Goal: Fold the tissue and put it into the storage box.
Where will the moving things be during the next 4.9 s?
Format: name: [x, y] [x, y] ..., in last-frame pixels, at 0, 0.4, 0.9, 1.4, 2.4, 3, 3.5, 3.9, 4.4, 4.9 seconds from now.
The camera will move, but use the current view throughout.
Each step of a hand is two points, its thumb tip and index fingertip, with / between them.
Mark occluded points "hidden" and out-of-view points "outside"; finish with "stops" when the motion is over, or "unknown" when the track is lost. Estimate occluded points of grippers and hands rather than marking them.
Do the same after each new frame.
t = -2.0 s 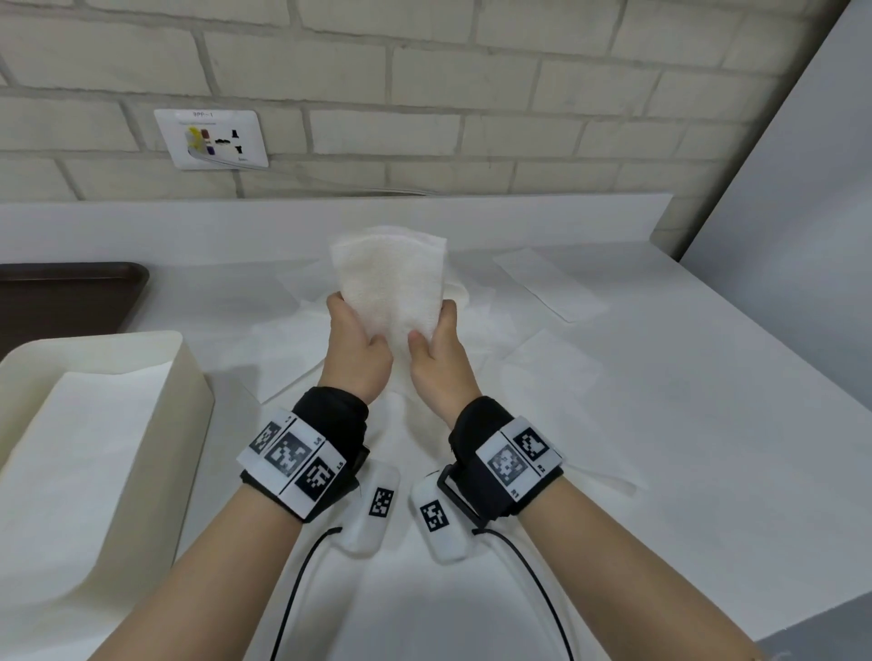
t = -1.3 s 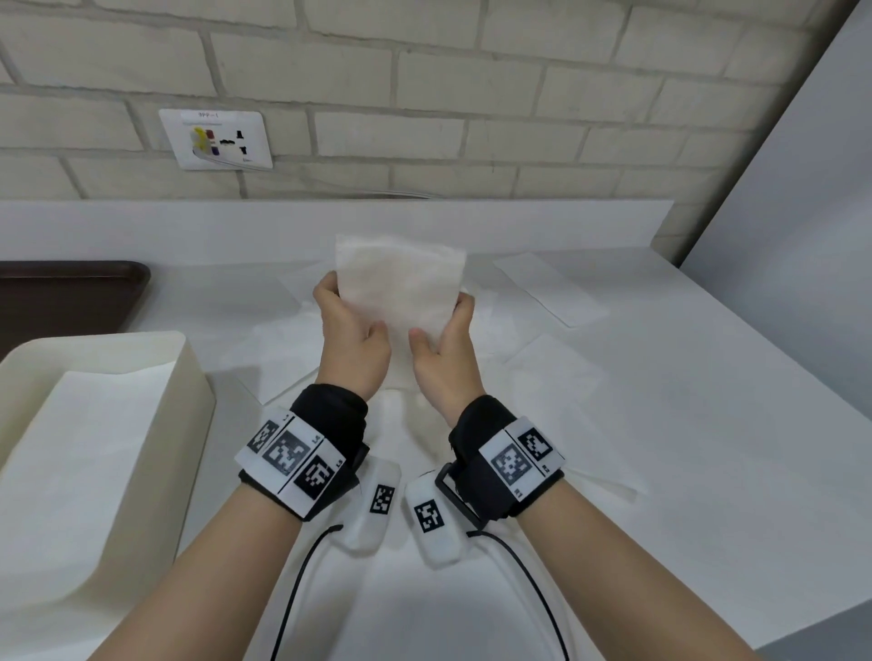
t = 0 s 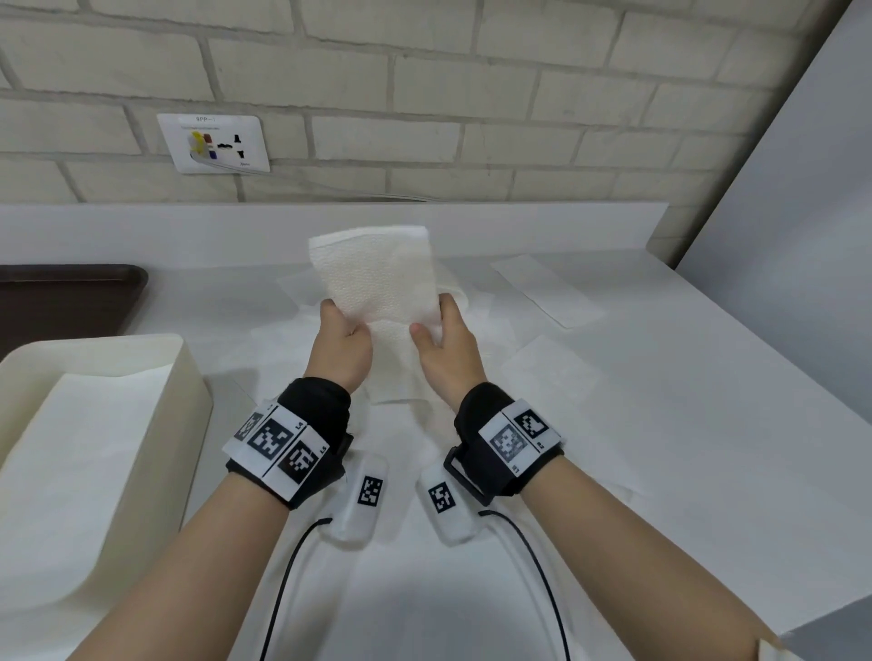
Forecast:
white tissue stack: [381, 303] [384, 319] [376, 362] [369, 311] [32, 454] [44, 477] [54, 459] [40, 500] hidden hidden
white tissue stack: hidden hidden hidden hidden hidden hidden hidden hidden [585, 448] [566, 369]
left hand: [358, 323]/[352, 298] [350, 310]/[339, 265] [341, 352]/[336, 330] [349, 336]/[325, 321] outside [74, 533]/[90, 484] [70, 451]/[90, 447] [348, 362]/[352, 345] [507, 407]/[506, 392] [562, 438]/[531, 341]
right hand: [418, 321]/[417, 303] [437, 304]/[419, 292] [430, 345]/[413, 335] [398, 290]/[382, 277] [130, 319]/[91, 330] [97, 385]/[81, 384] [98, 368]/[67, 363] [404, 362]/[395, 350] [575, 477]/[561, 423] [578, 364]/[572, 344]

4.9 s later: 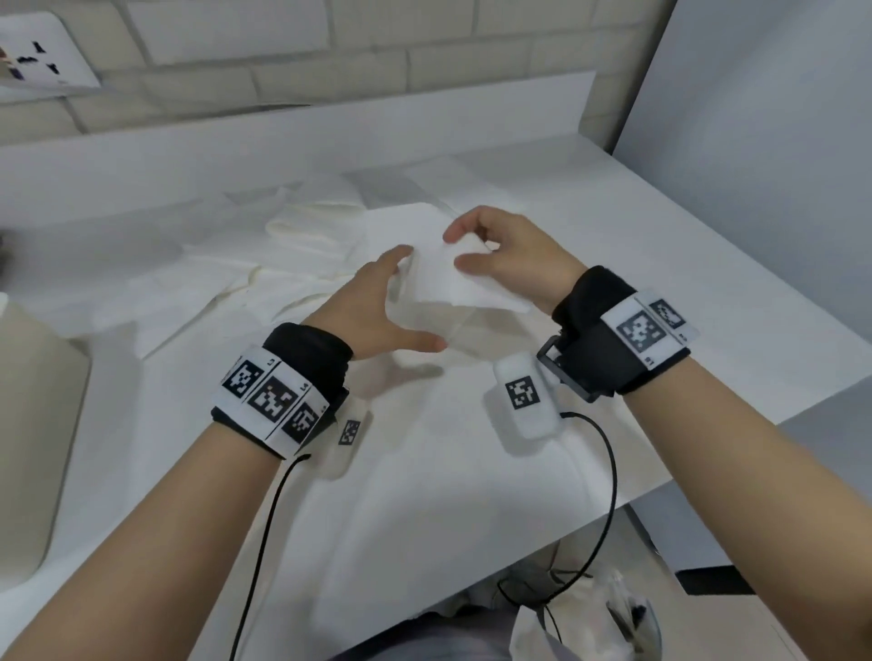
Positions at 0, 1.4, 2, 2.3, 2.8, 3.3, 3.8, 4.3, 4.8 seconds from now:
white tissue stack: [443, 266] [360, 257] [325, 232] [342, 204] [387, 196] [378, 208] [359, 212] [354, 216] [271, 209]
white tissue: hidden [441, 318] [435, 265] [431, 219] [403, 197] hidden hidden hidden hidden
white tissue: [456, 184] [456, 184] [456, 184] [456, 184] [456, 184] [456, 184] [456, 184] [445, 230] [388, 168]
left hand: [445, 338]/[413, 243] [324, 215]/[332, 229] [283, 197]/[299, 195] [312, 168]/[335, 170] [360, 146]/[386, 135] [345, 184]/[340, 154] [323, 194]/[320, 168] [314, 197]/[314, 168] [227, 194]/[228, 166]
right hand: [457, 258]/[445, 237] [443, 283]/[470, 259] [456, 209]/[441, 206] [417, 123]/[412, 127] [386, 93]/[387, 96] [435, 154]/[425, 141] [507, 226]/[468, 209] [469, 226]/[451, 233] [393, 133]/[375, 91]

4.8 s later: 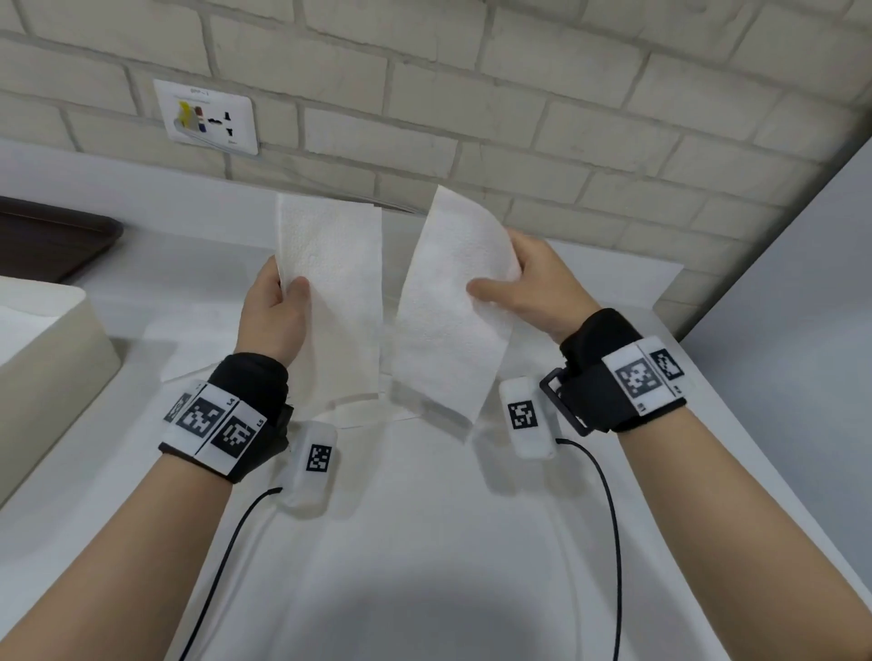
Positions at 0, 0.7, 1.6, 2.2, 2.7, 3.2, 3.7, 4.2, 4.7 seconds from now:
white tissue stack: [332, 303] [337, 315] [129, 346] [118, 334] [117, 305] [188, 308] [198, 333] [178, 314] [186, 308]
white tissue: [450, 307] [339, 308] hidden hidden hidden hidden hidden hidden hidden
white tissue: hidden hidden hidden [213, 262] [223, 248] [201, 301] hidden hidden hidden
left hand: [301, 278]/[314, 255] [280, 270]/[308, 259] [67, 316]/[77, 280] [54, 311]/[67, 275] [64, 282]/[86, 256] [109, 253]/[149, 231] [160, 304]/[157, 274] [152, 333]/[109, 275] [146, 338]/[137, 293]
right hand: [465, 283]/[461, 246] [349, 234]/[350, 226] [217, 349]/[230, 332] [196, 266]/[190, 285] [234, 188]/[213, 154] [195, 211]/[219, 203] [207, 306]/[234, 270] [203, 316]/[213, 288] [201, 336]/[215, 310]

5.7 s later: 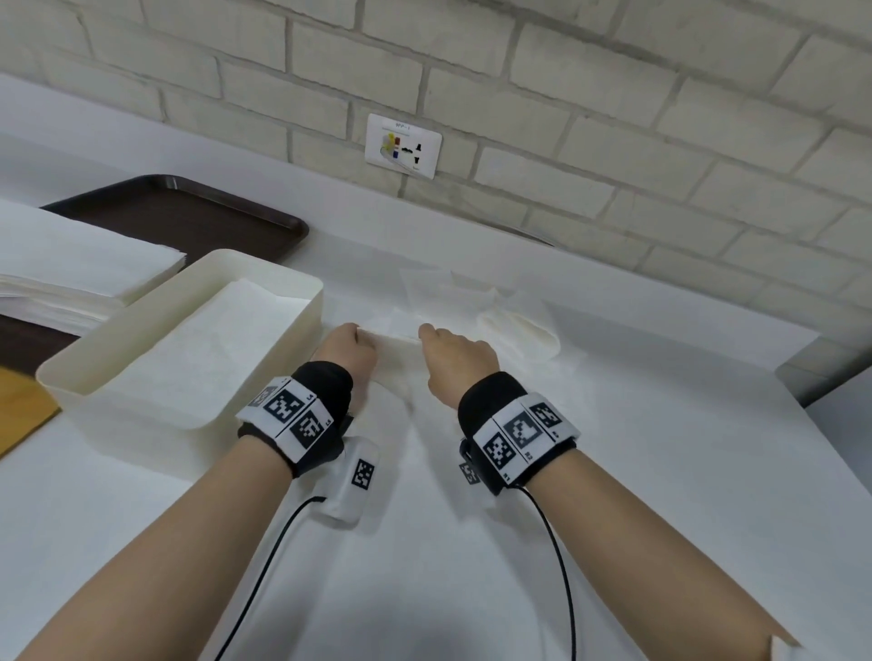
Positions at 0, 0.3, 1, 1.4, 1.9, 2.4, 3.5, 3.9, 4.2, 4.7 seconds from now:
white tissue stack: [395, 361] [399, 362] [405, 329] [371, 337] [237, 306] [232, 350] [193, 355] stops
white tissue stack: hidden hidden hidden hidden hidden hidden [391, 340] [399, 342] [395, 342] [407, 269]
left hand: [363, 344]/[366, 344] [376, 350]/[357, 333] [375, 347]/[374, 306] [330, 339]/[316, 256] [184, 338]/[190, 307] [177, 400]/[197, 348] [362, 308]/[366, 314] [393, 343]/[377, 326] [398, 346]/[377, 329] [414, 292]/[369, 284]
right hand: [445, 359]/[424, 333] [448, 359]/[428, 338] [428, 292]/[452, 241] [408, 259]/[392, 239] [292, 266]/[273, 240] [273, 314]/[251, 306] [411, 353]/[416, 327] [420, 347]/[388, 322] [409, 353]/[381, 333] [439, 254]/[443, 264]

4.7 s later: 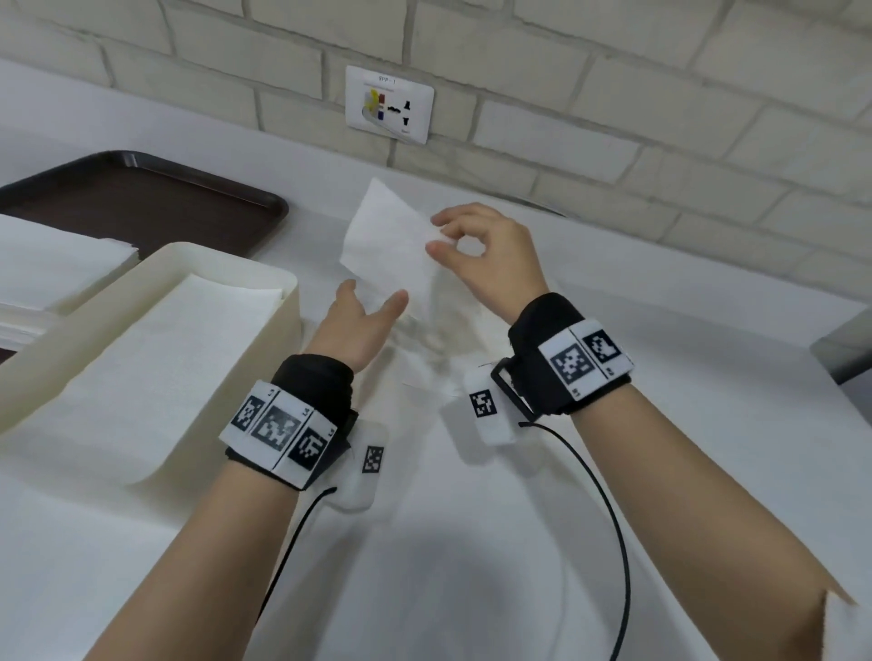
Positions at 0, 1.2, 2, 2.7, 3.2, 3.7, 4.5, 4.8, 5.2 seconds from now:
white tissue stack: [395, 259] [426, 318] [424, 315] [449, 324] [428, 337] [427, 346] [421, 345] [416, 332] [423, 291]
white tissue: hidden [520, 318] [545, 262] [458, 325] hidden hidden hidden hidden hidden
white tissue: hidden hidden hidden hidden [513, 310] [513, 310] [522, 291] [522, 270] [523, 334]
left hand: [405, 286]/[354, 275] [414, 317]/[418, 304] [388, 285]/[414, 293] [412, 272]/[442, 272] [401, 307]/[406, 274] [402, 315]/[411, 285] [394, 326]/[407, 287] [387, 312]/[401, 272] [403, 263]/[424, 253]
right hand: [432, 240]/[438, 252] [550, 335]/[551, 312] [581, 251]/[576, 249] [491, 304]/[499, 312] [525, 329]/[541, 305] [522, 336]/[548, 309] [536, 293]/[547, 281] [568, 255]/[580, 227] [536, 324]/[521, 304]

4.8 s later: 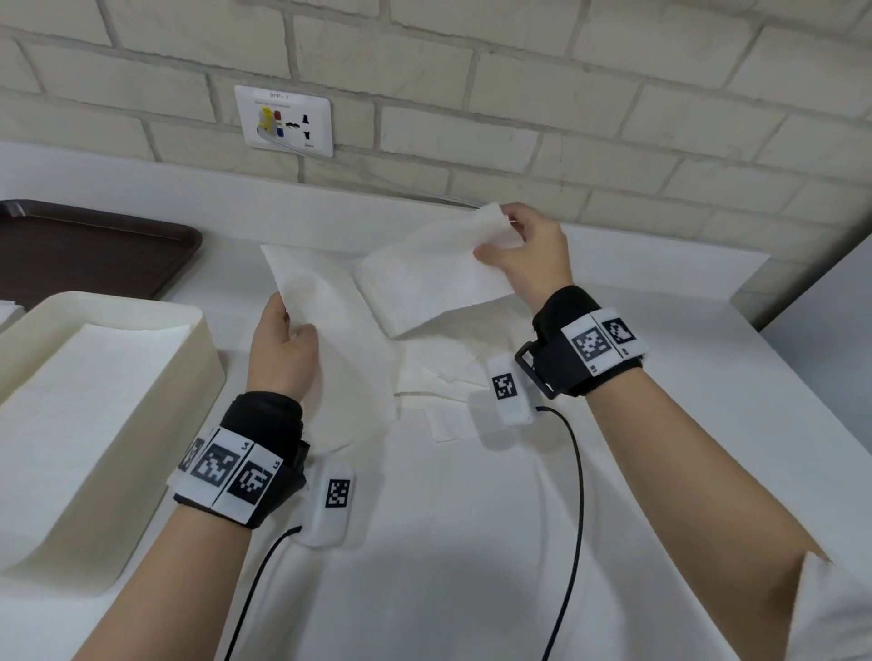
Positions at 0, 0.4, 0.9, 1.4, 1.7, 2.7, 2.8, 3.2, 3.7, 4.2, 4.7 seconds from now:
white tissue stack: [338, 348] [333, 306] [385, 355] [379, 358] [340, 353] [315, 337] [307, 331] [303, 322] [354, 330] [335, 330] [313, 290]
white tissue: [436, 270] [422, 336] [395, 352] hidden hidden hidden hidden hidden hidden hidden hidden
white tissue: hidden hidden hidden hidden [431, 318] [424, 322] [415, 305] [395, 287] [377, 326] hidden hidden
left hand: [303, 332]/[313, 289] [306, 281]/[329, 267] [357, 288]/[390, 286] [363, 326]/[359, 294] [317, 321]/[316, 299] [287, 314]/[294, 286] [282, 306]/[286, 277] [275, 297]/[284, 269] [312, 301]/[339, 281] [330, 326]/[304, 290] [289, 319]/[263, 281]
right hand: [477, 249]/[485, 220] [435, 324]/[415, 307] [401, 279]/[410, 273] [402, 270]/[410, 250] [439, 344]/[449, 319] [435, 298]/[430, 288] [432, 290]/[421, 275] [394, 220]/[388, 219] [374, 211]/[388, 195] [333, 281]/[375, 247] [340, 285]/[347, 275]

